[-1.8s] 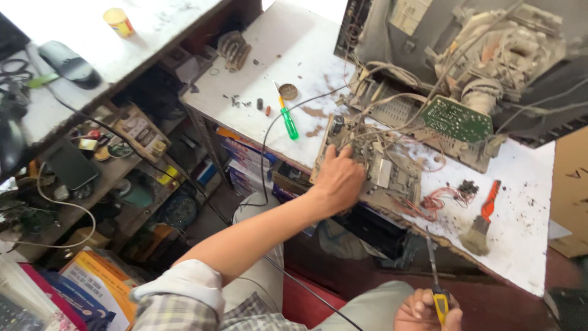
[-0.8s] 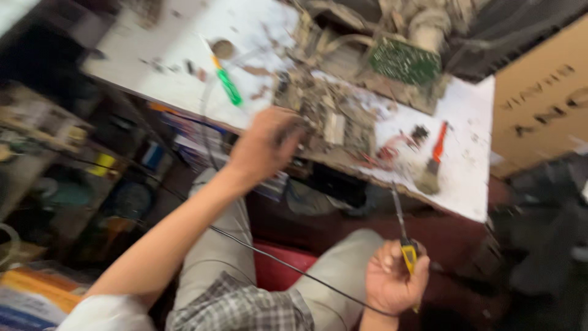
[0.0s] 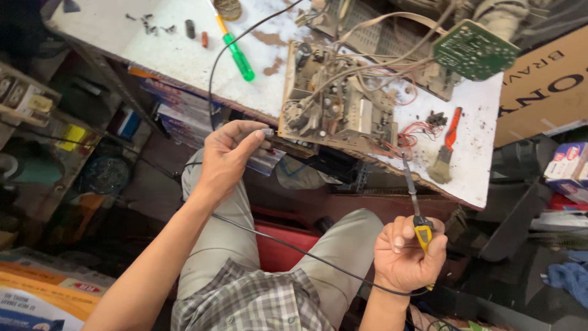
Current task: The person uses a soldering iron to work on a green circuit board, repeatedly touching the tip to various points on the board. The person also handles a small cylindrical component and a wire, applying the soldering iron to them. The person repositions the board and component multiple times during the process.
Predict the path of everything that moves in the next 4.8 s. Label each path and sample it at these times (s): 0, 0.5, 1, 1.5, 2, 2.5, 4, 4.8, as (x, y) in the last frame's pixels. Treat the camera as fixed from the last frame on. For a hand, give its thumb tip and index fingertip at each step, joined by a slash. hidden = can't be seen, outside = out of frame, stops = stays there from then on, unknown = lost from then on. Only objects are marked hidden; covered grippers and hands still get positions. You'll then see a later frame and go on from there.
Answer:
yellow soldering iron: (422, 226) (341, 164) (162, 42) (138, 20) (280, 113) (343, 142) (363, 166) (365, 172)
small blue cylindrical capacitor: (268, 132) (232, 134) (140, 139) (107, 152) (158, 140) (196, 129) (208, 118) (212, 119)
left hand: (259, 134)/(265, 128) (223, 135)/(231, 129) (129, 144)/(138, 135) (96, 156)/(106, 146) (150, 142)/(162, 136) (188, 131)/(198, 130) (202, 121)/(206, 113) (206, 122)/(209, 114)
right hand: (447, 242)/(424, 230) (358, 196)/(346, 176) (159, 71)/(161, 59) (130, 42)/(134, 29) (292, 154)/(289, 133) (349, 192)/(345, 160) (369, 213)/(365, 181) (372, 217)/(367, 186)

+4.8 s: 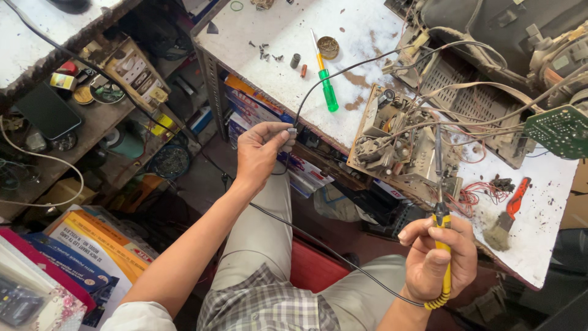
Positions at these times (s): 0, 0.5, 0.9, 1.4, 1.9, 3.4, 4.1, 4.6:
yellow soldering iron: (441, 215) (441, 216) (441, 217) (428, 212) (348, 140) (327, 135) stops
small blue cylindrical capacitor: (292, 131) (293, 132) (293, 131) (297, 135) hidden (304, 148) stops
left hand: (287, 132)/(291, 126) (287, 133)/(291, 127) (287, 132)/(292, 127) (291, 135)/(296, 129) (311, 159)/(321, 155) (298, 149)/(302, 144) stops
right hand: (441, 260)/(438, 229) (441, 260)/(436, 229) (440, 262)/(436, 230) (436, 257)/(426, 224) (323, 157)/(337, 149) (316, 150)/(320, 142) stops

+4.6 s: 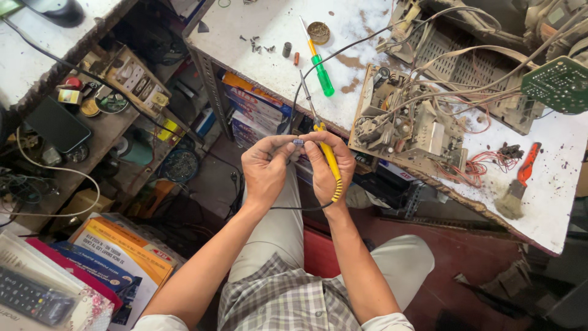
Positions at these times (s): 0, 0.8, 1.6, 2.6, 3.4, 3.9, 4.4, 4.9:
small blue cylindrical capacitor: (299, 143) (296, 143) (297, 142) (282, 89) (283, 76) stops
left hand: (291, 143)/(295, 138) (290, 144)/(294, 140) (290, 146)/(295, 138) (275, 95)/(277, 85) (280, 85)/(280, 74) (281, 85)/(280, 73) (277, 87)/(275, 72) (277, 87)/(272, 71)

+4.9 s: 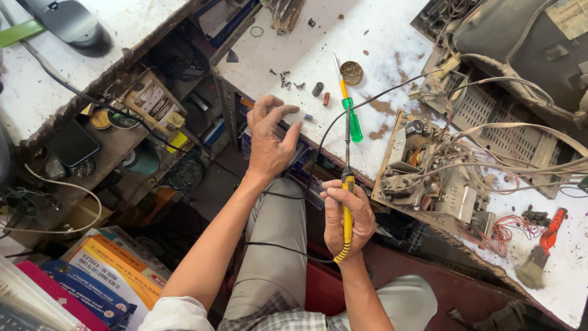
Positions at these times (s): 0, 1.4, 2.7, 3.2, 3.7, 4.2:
yellow soldering iron: (348, 179) (416, 261) (496, 301) stops
small blue cylindrical capacitor: (309, 118) (388, 251) (463, 282) stops
left hand: (299, 127)/(296, 111) (375, 242)/(381, 243) (451, 275)/(458, 273) stops
right hand: (329, 196)/(333, 189) (386, 257)/(396, 261) (469, 294)/(483, 296) stops

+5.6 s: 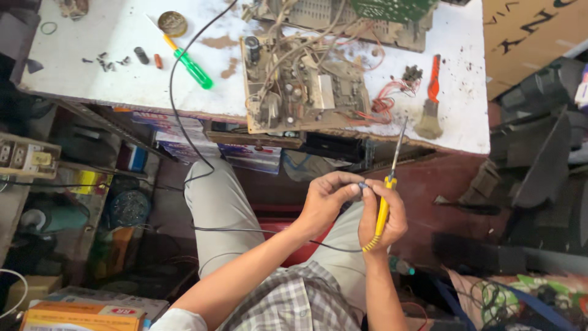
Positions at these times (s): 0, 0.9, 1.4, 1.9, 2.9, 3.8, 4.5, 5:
yellow soldering iron: (390, 182) (374, 183) (390, 177) (389, 175) (389, 179) (399, 190) (398, 193) (355, 166)
small blue cylindrical capacitor: (362, 186) (347, 189) (230, 136) (152, 88) (142, 88) (142, 88) hidden hidden
large dusty circuit board with green underside: (305, 86) (305, 86) (305, 86) (305, 86) (305, 86) (298, 91) (302, 86) (309, 63)
left hand: (356, 188)/(361, 183) (343, 191)/(345, 185) (226, 139)/(223, 132) (149, 94)/(146, 87) (261, 142)/(253, 131) (291, 130)/(288, 110) (254, 109)/(274, 85) (261, 52)/(295, 51)
right hand: (368, 190)/(375, 187) (353, 195)/(362, 190) (372, 195)/(377, 184) (372, 191)/(377, 181) (373, 197)/(377, 183) (384, 206)/(386, 193) (384, 215)/(385, 198) (376, 184)/(366, 162)

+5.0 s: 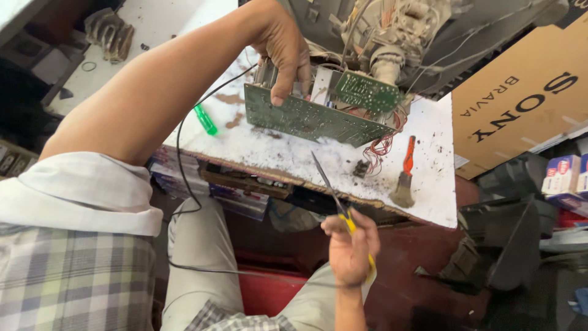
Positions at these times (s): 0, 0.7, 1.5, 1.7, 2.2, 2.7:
yellow soldering iron: (345, 214) (338, 165) (332, 162) stops
right hand: (361, 233)/(355, 212) (354, 179)/(345, 165) (348, 175)/(341, 162) (347, 175)/(340, 162) (345, 174)/(340, 161) (341, 178)/(341, 165)

